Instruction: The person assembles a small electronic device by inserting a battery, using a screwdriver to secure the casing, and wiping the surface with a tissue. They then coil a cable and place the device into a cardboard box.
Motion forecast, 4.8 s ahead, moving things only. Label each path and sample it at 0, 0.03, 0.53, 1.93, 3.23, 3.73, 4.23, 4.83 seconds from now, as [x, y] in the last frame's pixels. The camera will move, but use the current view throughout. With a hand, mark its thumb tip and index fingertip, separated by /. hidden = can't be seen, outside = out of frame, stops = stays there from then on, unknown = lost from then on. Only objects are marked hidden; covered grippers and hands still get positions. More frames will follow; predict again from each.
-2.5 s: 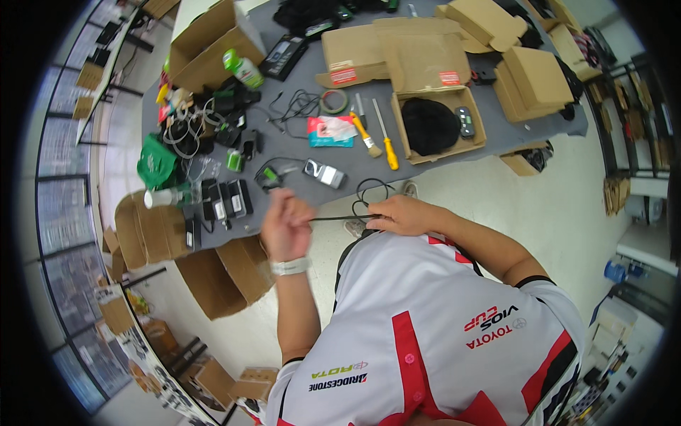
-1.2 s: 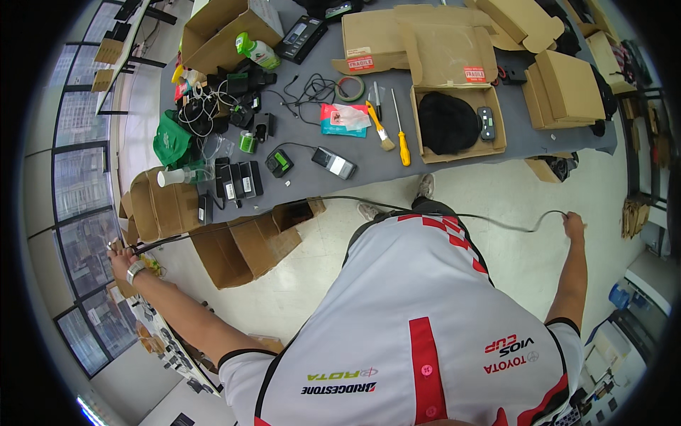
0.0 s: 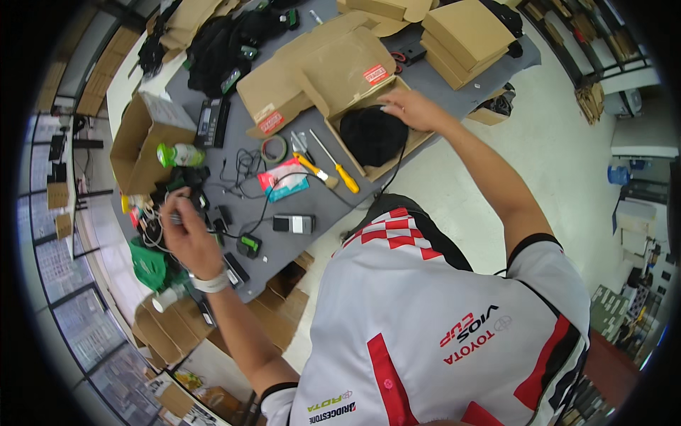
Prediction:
long black cable: [346, 202] [348, 205] [350, 207] [295, 214] [359, 212] [383, 180] [335, 148] [380, 168]
black cap with attached device: [373, 135] [373, 135] [374, 133] [372, 120] [393, 131] [379, 131] stops
left hand: [178, 202]/[179, 193] [189, 194]/[190, 186] [314, 138]/[314, 132] [365, 104]/[364, 109] [350, 98]/[351, 103] [304, 181]/[312, 173] [286, 221]/[275, 215] [251, 230]/[251, 229]
right hand: [386, 108]/[380, 99] [390, 109]/[388, 102] [400, 121]/[417, 114] [380, 124]/[393, 106] [416, 112]/[424, 98] [404, 95]/[401, 89] [310, 176]/[308, 180] [286, 239]/[294, 238]

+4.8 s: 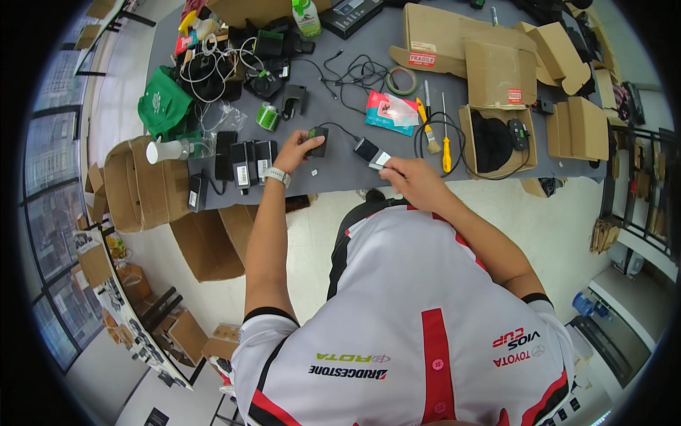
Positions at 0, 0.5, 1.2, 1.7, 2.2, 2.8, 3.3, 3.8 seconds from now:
long black cable: [455, 165] [452, 162] [454, 131] [439, 139] [437, 172] [392, 186] stops
black cap with attached device: [496, 141] [496, 141] [496, 141] [496, 141] [496, 141] [496, 141] [480, 139] [498, 149]
small black and green battery holder: [316, 142] [334, 156] [334, 156] [305, 143] [310, 126] stops
left hand: [321, 138]/[313, 137] [336, 152]/[333, 145] [344, 158]/[331, 144] [320, 146]/[301, 133] [319, 135]/[299, 113] [323, 140]/[308, 111] [400, 153]/[394, 126] [467, 152]/[454, 131]
right hand: [384, 173]/[389, 177] [355, 162]/[362, 163] [353, 164]/[363, 164] [364, 177]/[371, 166] [401, 201]/[388, 180] [459, 176]/[461, 171] [492, 147]/[508, 146] [510, 165]/[518, 156]

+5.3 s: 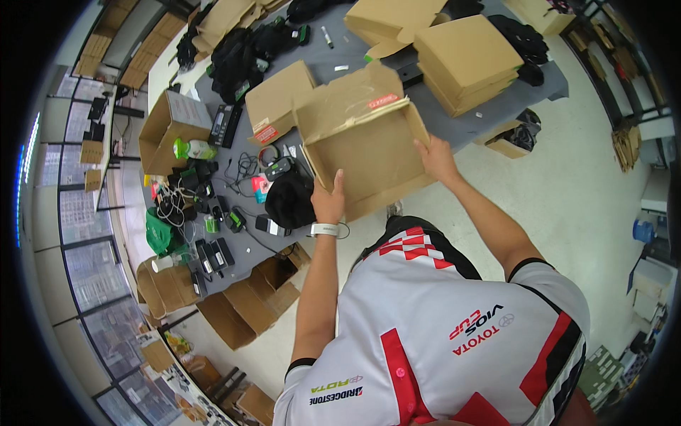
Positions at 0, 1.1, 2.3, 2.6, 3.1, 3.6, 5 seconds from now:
cardboard mailer box with red fragile sticker: [360, 144] [541, 240] [627, 227] [629, 216] [643, 194] [649, 171] [641, 134]
left hand: [332, 174]/[320, 172] [521, 235]/[521, 229] [632, 203]/[629, 198] [629, 192]/[626, 186] [645, 176]/[641, 167] [647, 149]/[644, 145] [638, 133]/[634, 124]
right hand: [418, 140]/[421, 137] [560, 258]/[560, 253] [630, 253]/[628, 252] [636, 241]/[634, 242] [649, 211]/[645, 223] [654, 195]/[650, 196] [644, 160]/[643, 162]

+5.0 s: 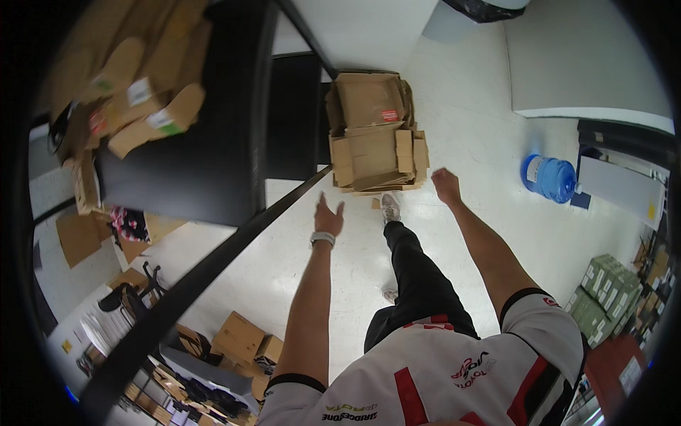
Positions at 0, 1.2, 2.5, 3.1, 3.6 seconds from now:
plain cardboard mailer box with rounded flaps: [218, 409] [218, 409] [218, 409] [219, 409] outside
left hand: [343, 204]/[320, 192] [349, 373]/[352, 370] [314, 417]/[317, 416] outside/[288, 425] outside
right hand: [428, 176]/[434, 173] [336, 291]/[333, 281] [229, 420]/[228, 417] [211, 403]/[212, 402] outside

